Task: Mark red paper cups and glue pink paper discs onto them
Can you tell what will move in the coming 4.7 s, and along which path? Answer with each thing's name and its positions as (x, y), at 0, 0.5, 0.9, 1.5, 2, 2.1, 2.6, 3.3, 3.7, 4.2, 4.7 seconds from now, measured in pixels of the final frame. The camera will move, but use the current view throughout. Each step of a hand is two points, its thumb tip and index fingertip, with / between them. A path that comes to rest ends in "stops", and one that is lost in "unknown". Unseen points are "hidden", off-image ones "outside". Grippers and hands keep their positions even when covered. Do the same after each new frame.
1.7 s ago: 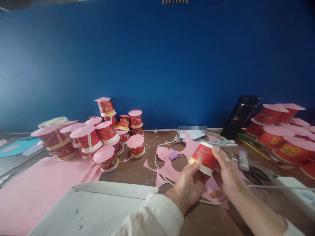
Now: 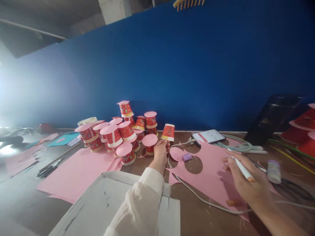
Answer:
red paper cup: (168, 132) (174, 125) (205, 140) (216, 166) (201, 163) stops
white marker pen: (243, 169) (238, 162) (247, 162) (241, 164) (238, 163) (247, 163) (260, 161) (254, 160) (253, 160) (238, 166) (240, 166)
orange marker cap: (234, 203) (234, 203) (234, 203) (234, 203) (234, 203) (234, 203) (231, 194) (227, 183) (226, 182) stops
left hand: (168, 138)/(166, 140) (174, 135)/(172, 137) (196, 147)/(195, 150) (206, 167)/(202, 168) (190, 157)/(188, 157) (189, 156)/(189, 155) (236, 203)/(228, 199) (228, 186)/(229, 182) (226, 187)/(230, 184) stops
right hand: (230, 159)/(226, 152) (226, 160)/(226, 149) (236, 157)/(236, 148) (236, 162)/(234, 149) (231, 159)/(229, 149) (238, 156)/(237, 145) (263, 150)/(243, 154) (246, 154)/(250, 158) (245, 154)/(248, 162) (224, 164)/(230, 168) (225, 165)/(230, 168)

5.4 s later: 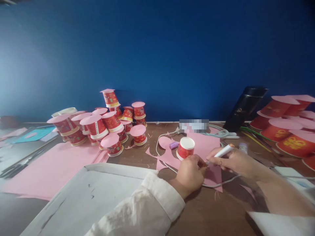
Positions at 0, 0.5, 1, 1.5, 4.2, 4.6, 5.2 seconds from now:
white marker pen: (220, 153) (217, 147) (216, 149) (214, 148) (196, 146) stops
purple and white glue stick: (244, 149) (244, 149) (244, 149) (244, 149) (236, 137) (233, 137) (230, 139)
purple glue cap: (174, 146) (174, 146) (174, 146) (174, 146) (196, 155) (187, 150) (187, 150)
left hand: (206, 168)/(205, 166) (208, 169)/(207, 167) (209, 169)/(205, 165) (207, 168)/(204, 165) (197, 157)/(190, 156) (185, 140)/(181, 142) (160, 135)/(154, 130)
right hand: (209, 161)/(210, 162) (205, 156)/(213, 161) (201, 155)/(213, 163) (199, 153)/(209, 162) (232, 134)/(231, 138) (229, 135)/(229, 137) (226, 136)/(226, 137)

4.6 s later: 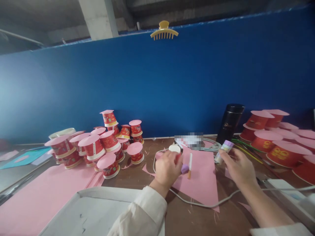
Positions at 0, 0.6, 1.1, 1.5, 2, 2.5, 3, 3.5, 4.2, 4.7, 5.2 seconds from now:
red paper cup: (175, 150) (175, 150) (175, 150) (175, 150) (175, 150) (175, 150) (175, 150) (175, 150) (175, 150) (177, 156) (214, 190)
pink paper disc: (159, 155) hidden hidden hidden hidden hidden (160, 152) (180, 153) (159, 148) stops
left hand: (180, 157)/(178, 158) (157, 152)/(151, 147) (154, 154)/(151, 147) (156, 152)/(150, 146) (155, 152)/(153, 145) (154, 151)/(153, 147) (155, 148)/(153, 142) (171, 149)/(170, 142) (160, 146)/(153, 141) (180, 158)/(173, 149) (217, 203)/(205, 176)
right hand: (220, 150)/(221, 151) (218, 151)/(219, 151) (216, 151)/(217, 151) (216, 151)/(218, 152) (216, 151)/(218, 152) (216, 151)/(218, 152) (216, 151)/(218, 152) (217, 151)/(219, 151) (216, 150)/(217, 152) (215, 150)/(215, 153) (214, 151)/(214, 153)

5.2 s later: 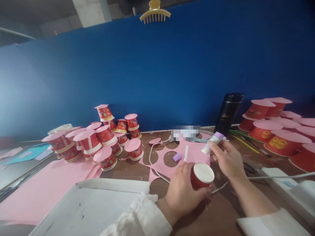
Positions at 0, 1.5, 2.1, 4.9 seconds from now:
red paper cup: (202, 178) (186, 173) (182, 169) (194, 172)
purple and white glue stick: (213, 144) (197, 162) (200, 164) (225, 164)
left hand: (209, 191)/(198, 166) (190, 171)/(188, 161) (192, 174)/(189, 164) (199, 185)/(193, 164)
right hand: (209, 142)/(209, 144) (206, 159)/(206, 155) (209, 164)/(205, 156) (223, 162)/(217, 160)

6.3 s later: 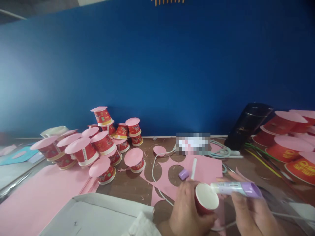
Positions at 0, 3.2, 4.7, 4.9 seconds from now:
red paper cup: (206, 200) (205, 208) (207, 208) (206, 211)
left hand: (209, 218)/(202, 189) (210, 227)/(204, 195) (205, 219)/(203, 196) (207, 230)/(202, 193)
right hand: (232, 190)/(229, 172) (238, 194)/(232, 180) unknown

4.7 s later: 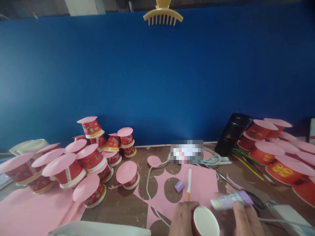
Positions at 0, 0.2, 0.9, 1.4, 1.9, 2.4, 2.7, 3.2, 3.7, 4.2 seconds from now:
purple and white glue stick: hidden hidden (231, 209) (235, 201) (233, 199) (232, 208) (234, 210) (235, 213) (238, 210) (238, 211)
left hand: outside/(200, 209) outside/(198, 207) outside/(198, 208) outside/(199, 212) outside/(188, 193) outside/(190, 193) outside/(192, 194) outside/(192, 196) outside/(191, 194) outside/(189, 194)

